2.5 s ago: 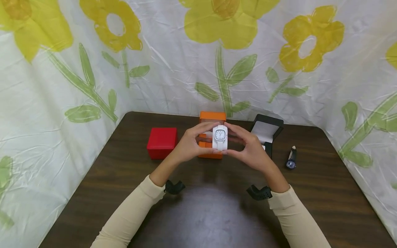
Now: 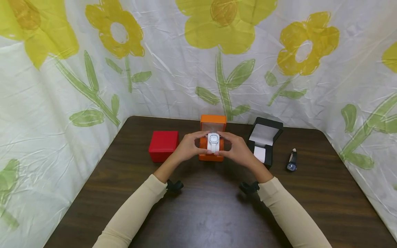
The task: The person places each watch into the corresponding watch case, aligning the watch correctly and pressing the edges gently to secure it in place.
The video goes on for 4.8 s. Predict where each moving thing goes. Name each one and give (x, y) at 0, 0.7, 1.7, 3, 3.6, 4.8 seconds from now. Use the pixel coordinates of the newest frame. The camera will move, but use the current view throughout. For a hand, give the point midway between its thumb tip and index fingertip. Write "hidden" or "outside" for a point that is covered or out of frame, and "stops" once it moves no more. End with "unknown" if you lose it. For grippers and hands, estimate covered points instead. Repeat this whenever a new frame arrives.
right hand: (214, 143) (213, 144) (212, 145) (212, 146) (212, 146) (229, 118)

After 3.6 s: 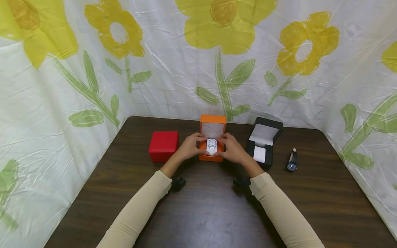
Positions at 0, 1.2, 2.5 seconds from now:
right hand: (212, 146) (229, 118) (220, 108)

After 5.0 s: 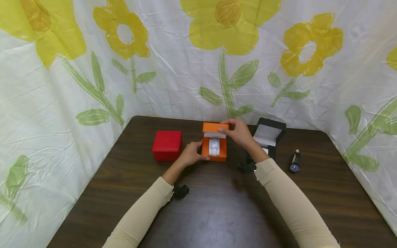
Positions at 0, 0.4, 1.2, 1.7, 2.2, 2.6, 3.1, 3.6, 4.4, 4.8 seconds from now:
left hand: (205, 149) (204, 149) (205, 150) (205, 150) (206, 150) (205, 150) (205, 149) (204, 149) (203, 142) (208, 139)
right hand: (216, 127) (216, 132) (216, 138) (217, 140) (217, 142) (217, 145) (215, 150) (215, 150) (223, 148) (233, 147)

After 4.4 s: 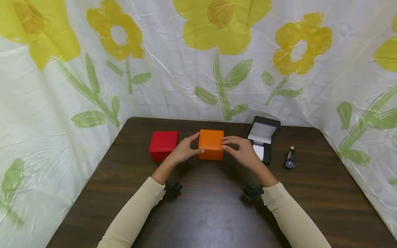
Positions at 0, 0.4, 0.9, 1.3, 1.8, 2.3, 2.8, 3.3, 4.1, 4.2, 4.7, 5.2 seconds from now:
left hand: (200, 142) (204, 139) (214, 138) (226, 141) (236, 143) (243, 144) (247, 146) (248, 146) (254, 148) (254, 148) (255, 150) (253, 153)
right hand: (219, 146) (229, 145) (247, 145) (261, 147) (280, 147) (296, 146) (299, 151) (294, 158) (291, 162) (290, 162) (289, 158) (289, 156)

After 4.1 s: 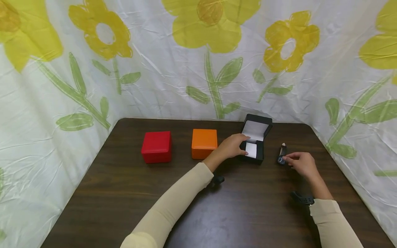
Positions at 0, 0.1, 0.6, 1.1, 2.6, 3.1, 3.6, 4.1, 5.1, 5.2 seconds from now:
black wristwatch: (282, 157) (282, 157) (281, 154) (279, 153) (281, 153) (282, 152) (277, 149) (272, 145) (247, 133) (243, 131)
white watch cushion: (251, 150) (251, 150) (251, 150) (251, 150) (252, 148) (254, 147) (254, 146) (252, 145) (226, 137) (225, 137)
left hand: (247, 146) (247, 147) (248, 148) (246, 151) (249, 148) (250, 147) (251, 146) (249, 144) (221, 136) (220, 136)
right hand: (283, 159) (282, 159) (281, 155) (281, 153) (281, 153) (281, 152) (276, 151) (273, 148) (251, 132) (248, 131)

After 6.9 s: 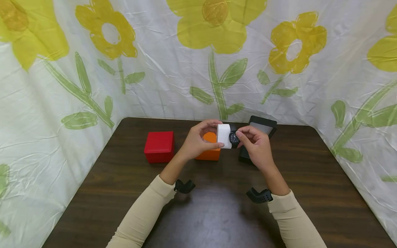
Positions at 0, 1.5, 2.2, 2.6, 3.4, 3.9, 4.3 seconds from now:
black wristwatch: (233, 137) (230, 132) (230, 129) (231, 129) (229, 127) (230, 130) (234, 135)
white watch cushion: (225, 136) (222, 132) (221, 131) (221, 130) (221, 128) (221, 131) (224, 135)
left hand: (219, 134) (216, 133) (216, 130) (216, 129) (216, 127) (217, 130) (219, 134)

